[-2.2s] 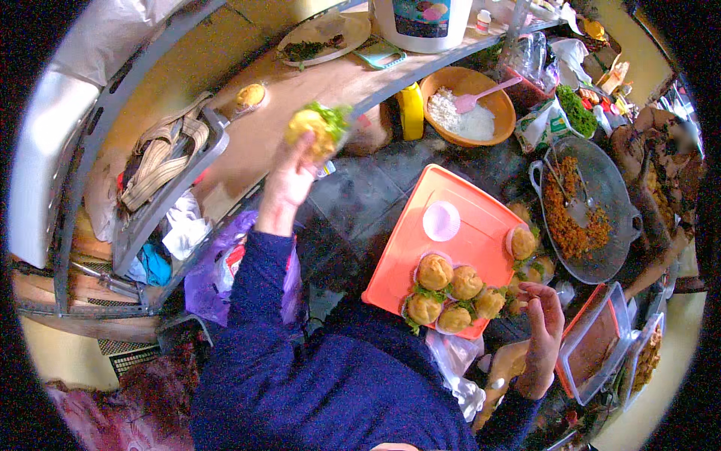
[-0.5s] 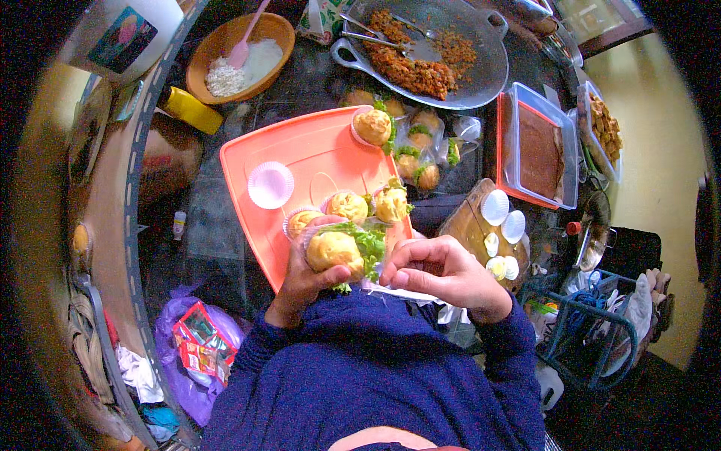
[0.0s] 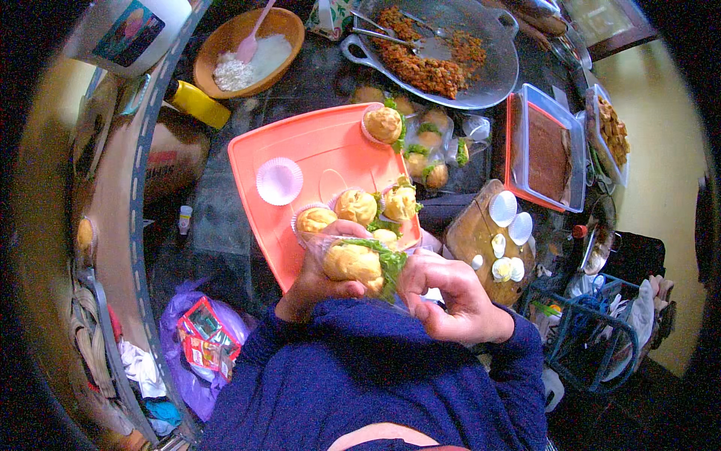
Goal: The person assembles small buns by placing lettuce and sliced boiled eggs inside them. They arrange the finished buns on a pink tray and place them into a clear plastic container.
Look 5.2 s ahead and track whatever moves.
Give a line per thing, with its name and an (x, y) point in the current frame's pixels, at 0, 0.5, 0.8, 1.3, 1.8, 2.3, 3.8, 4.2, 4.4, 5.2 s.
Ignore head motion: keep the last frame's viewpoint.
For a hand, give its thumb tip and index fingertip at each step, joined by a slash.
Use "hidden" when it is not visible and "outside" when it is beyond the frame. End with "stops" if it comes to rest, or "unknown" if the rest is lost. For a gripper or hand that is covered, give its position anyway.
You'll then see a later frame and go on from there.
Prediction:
bun with lettuce in clear wrapper: (360, 266) (341, 233) (322, 215) (342, 207) (315, 204) (281, 235) (354, 298) (353, 302) (353, 303) (362, 291)
left hand: (363, 293)/(363, 233) (327, 261)/(340, 199) (303, 237)/(314, 179) (318, 225)/(329, 174) (292, 235)/(293, 169) (255, 256)/(252, 219) (326, 307)/(319, 311) (324, 304)/(316, 314) (324, 311)/(315, 319) (334, 305)/(332, 295)
right hand: (414, 308)/(421, 308) (531, 226)/(521, 227) (449, 196)/(453, 178) (404, 214)/(407, 172) (351, 211)/(354, 200) (298, 236)/(302, 229) (384, 298)/(392, 302) (381, 298)/(393, 305) (380, 302)/(392, 307) (382, 282)/(377, 279)

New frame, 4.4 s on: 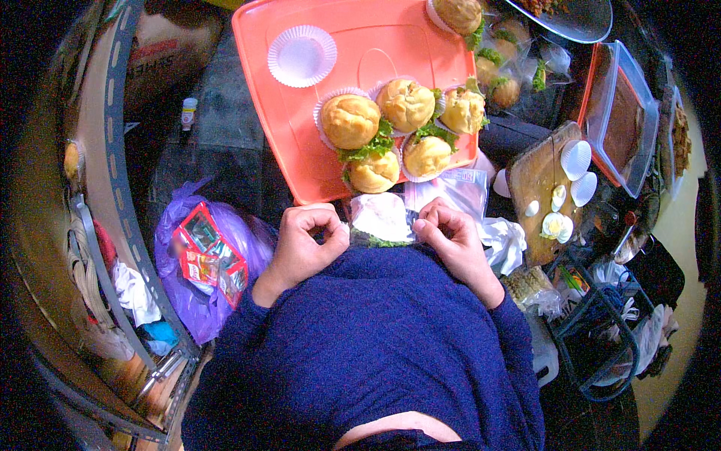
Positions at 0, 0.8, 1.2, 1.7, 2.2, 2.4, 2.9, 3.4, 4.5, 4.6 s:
bun with lettuce in clear wrapper: (381, 220) (394, 208) (142, 172) (90, 160) (85, 163) stops
pink plastic tray: (358, 92) (358, 92) (358, 92) (358, 92) (358, 92) (358, 92) (359, 79) (353, 81) (360, 78) (360, 78)
pack of clear plastic bags: (451, 193) (451, 193) (451, 193) (451, 193) (451, 193) (451, 193) (451, 193) (451, 193) (520, 211) (515, 209)
left hand: (345, 229)/(332, 238) (359, 225)/(358, 212) (87, 179)/(100, 177) (68, 176)/(73, 178) (88, 119)/(84, 114) (214, 74)/(205, 65) (257, 97)/(234, 64) (247, 97)/(232, 66) (505, 189)/(504, 144) (511, 193)/(510, 153)
right hand: (415, 228)/(428, 238) (423, 204)/(416, 199) (477, 171)/(452, 162) (511, 169)/(500, 162) (534, 68)/(535, 57) (507, 29)/(513, 17) (544, 65)/(547, 56) (598, 135)/(598, 127) (576, 232)/(596, 206) (574, 230)/(594, 206)

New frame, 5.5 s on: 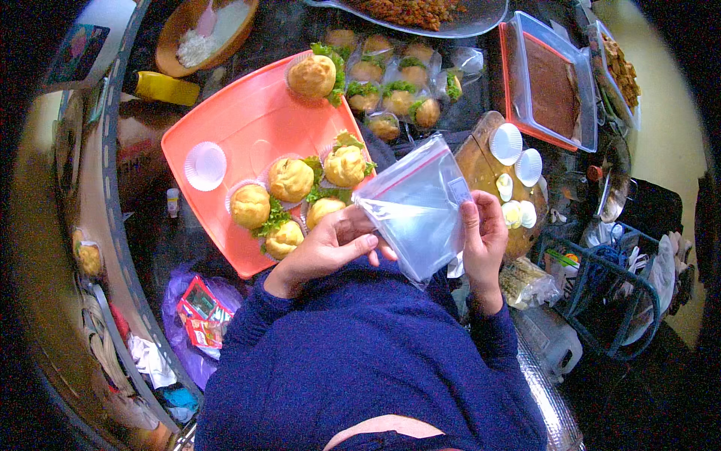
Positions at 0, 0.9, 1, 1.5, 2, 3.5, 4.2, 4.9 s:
pack of clear plastic bags: (415, 207) (428, 228) (429, 225) (434, 218) (426, 217) (397, 210) stops
single clear plastic bag: hidden hidden hidden hidden hidden (398, 230) (303, 253) (208, 297)
left hand: (378, 242)/(394, 217) (389, 223)/(392, 199) (383, 220)/(387, 197) (375, 215)/(373, 209) (380, 215)/(369, 213) (391, 241)/(383, 236) (307, 264)/(302, 243) (231, 252)/(238, 249)
right hand: (466, 203)/(464, 200) (442, 239)/(456, 213) (444, 238)/(458, 214) (455, 242)/(470, 225) (445, 248)/(461, 227) (418, 230)/(423, 215) (319, 238)/(308, 225) (319, 72)/(329, 49)

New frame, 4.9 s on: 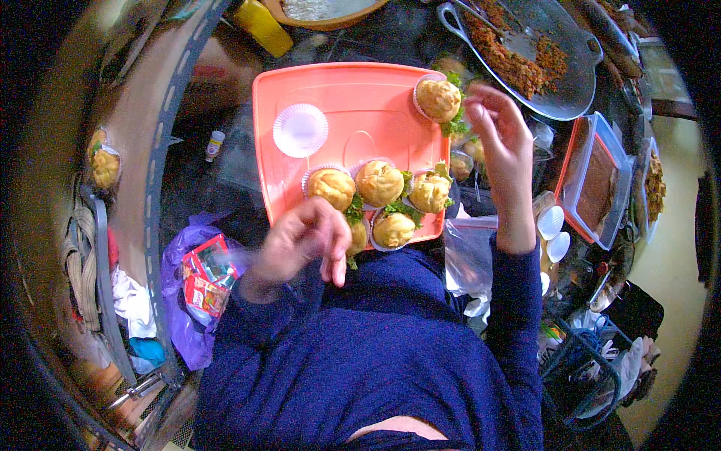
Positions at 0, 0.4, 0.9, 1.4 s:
single clear plastic bag: (270, 274) (260, 280) (297, 246) (364, 230)
bun with lettuce in paper cup: (438, 99) (437, 99) (423, 100) (431, 138)
left hand: (323, 238)/(322, 234) (238, 213)/(259, 179) (308, 206)/(318, 186) (371, 198)/(366, 196)
right hand: (464, 106)/(472, 88) (432, 96)/(450, 92) (411, 113)/(443, 86) (428, 150)/(430, 114)

